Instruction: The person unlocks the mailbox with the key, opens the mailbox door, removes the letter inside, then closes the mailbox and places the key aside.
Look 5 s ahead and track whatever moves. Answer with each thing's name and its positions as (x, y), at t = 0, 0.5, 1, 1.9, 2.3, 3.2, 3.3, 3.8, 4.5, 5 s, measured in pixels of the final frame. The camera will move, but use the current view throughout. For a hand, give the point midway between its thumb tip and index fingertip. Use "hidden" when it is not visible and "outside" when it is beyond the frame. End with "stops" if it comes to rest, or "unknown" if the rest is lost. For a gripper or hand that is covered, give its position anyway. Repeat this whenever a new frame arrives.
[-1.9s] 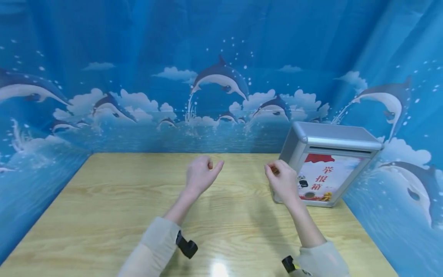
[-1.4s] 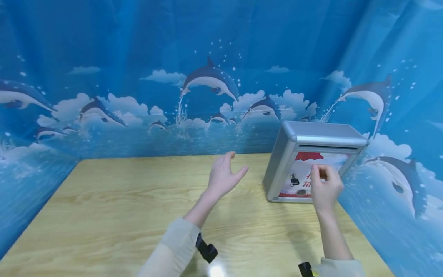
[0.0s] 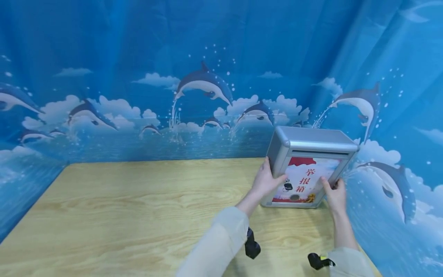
silver mailbox with hinged door: (307, 168) (308, 168) (305, 168) (291, 153) (280, 148) (250, 148) (245, 149) (227, 153) (207, 163) (204, 166)
left hand: (276, 164) (276, 165) (274, 163) (257, 148) (245, 145) (215, 147) (210, 148) (194, 154) (176, 164) (174, 167)
right hand: (327, 177) (324, 180) (322, 179) (309, 165) (299, 161) (272, 157) (268, 157) (251, 161) (232, 166) (228, 168)

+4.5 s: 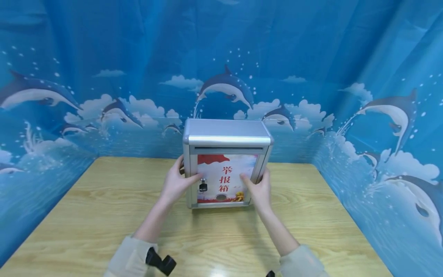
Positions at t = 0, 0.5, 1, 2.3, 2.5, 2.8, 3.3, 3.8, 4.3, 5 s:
left hand: (196, 163) (194, 165) (193, 168) (198, 144) stops
right hand: (250, 169) (246, 170) (244, 172) (232, 192) (226, 194) (214, 194) (200, 194) stops

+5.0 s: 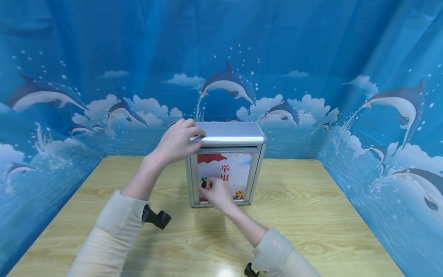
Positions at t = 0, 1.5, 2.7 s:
black-headed keys: (204, 184) (205, 186) (231, 219)
right hand: (202, 191) (200, 185) (232, 219)

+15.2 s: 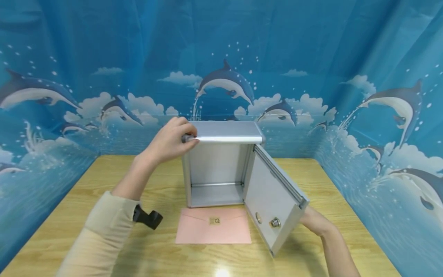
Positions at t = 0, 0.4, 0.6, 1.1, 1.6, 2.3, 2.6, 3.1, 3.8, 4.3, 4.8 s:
black-headed keys: hidden hidden hidden (239, 223) (223, 214) (209, 200) (207, 197) (205, 193) (202, 185) stops

